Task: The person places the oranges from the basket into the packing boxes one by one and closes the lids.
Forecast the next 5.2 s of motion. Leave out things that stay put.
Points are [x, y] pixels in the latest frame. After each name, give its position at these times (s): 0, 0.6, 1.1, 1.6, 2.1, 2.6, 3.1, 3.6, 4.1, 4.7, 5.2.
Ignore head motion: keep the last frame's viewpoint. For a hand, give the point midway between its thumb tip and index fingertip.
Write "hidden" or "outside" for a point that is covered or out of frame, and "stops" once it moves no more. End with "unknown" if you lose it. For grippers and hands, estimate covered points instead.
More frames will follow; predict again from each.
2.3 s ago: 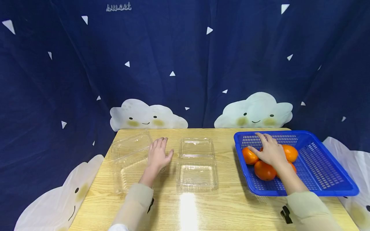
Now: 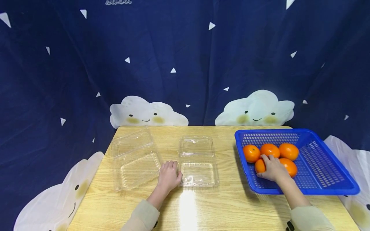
orange: [264, 167] [263, 162] [261, 153] [252, 148] [236, 149] [221, 153] [208, 156] [200, 159] [194, 162] [189, 166] [188, 167]
right hand: [260, 166] [260, 160] [259, 152] [251, 146] [234, 148] [218, 152] [204, 155] [198, 159] [191, 162] [187, 166] [186, 167]

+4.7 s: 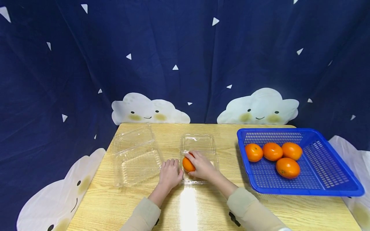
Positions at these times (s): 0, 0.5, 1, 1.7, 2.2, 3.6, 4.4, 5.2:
right hand: [188, 164] [187, 165] [186, 165] [186, 166] [187, 165] [222, 143] [244, 141] [252, 147]

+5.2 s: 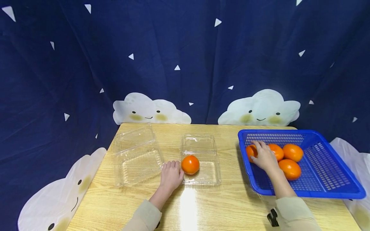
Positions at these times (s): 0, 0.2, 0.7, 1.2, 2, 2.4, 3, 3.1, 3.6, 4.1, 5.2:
orange: [254, 153] [254, 153] [253, 152] [253, 152] [254, 152] [254, 152] [254, 149] [254, 148] [255, 143] [248, 142] [221, 153]
right hand: [253, 148] [252, 150] [251, 152] [250, 152] [251, 153] [251, 153] [254, 148] [254, 148] [254, 143] [248, 141] [220, 155]

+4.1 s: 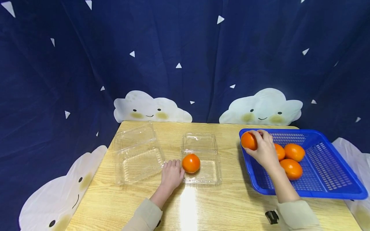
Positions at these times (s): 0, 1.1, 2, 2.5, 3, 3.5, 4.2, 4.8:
orange: [250, 141] [222, 153] [211, 163] [209, 166] [208, 168] stops
right hand: [249, 141] [221, 154] [209, 164] [206, 167] [206, 168] [205, 169] [205, 170] [204, 162]

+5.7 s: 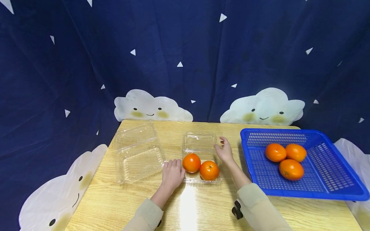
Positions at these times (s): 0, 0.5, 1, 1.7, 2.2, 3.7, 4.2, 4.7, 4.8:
right hand: [219, 141] [220, 143] [218, 145] [219, 139] [219, 135] [220, 132] [221, 136] [221, 141] [222, 142]

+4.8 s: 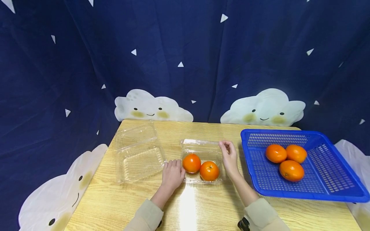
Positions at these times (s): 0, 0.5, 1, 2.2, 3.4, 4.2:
left hand: [183, 166] [183, 165] [179, 159] [186, 162] unknown
right hand: [222, 143] [222, 149] [222, 153] [220, 164] [217, 173] [220, 174]

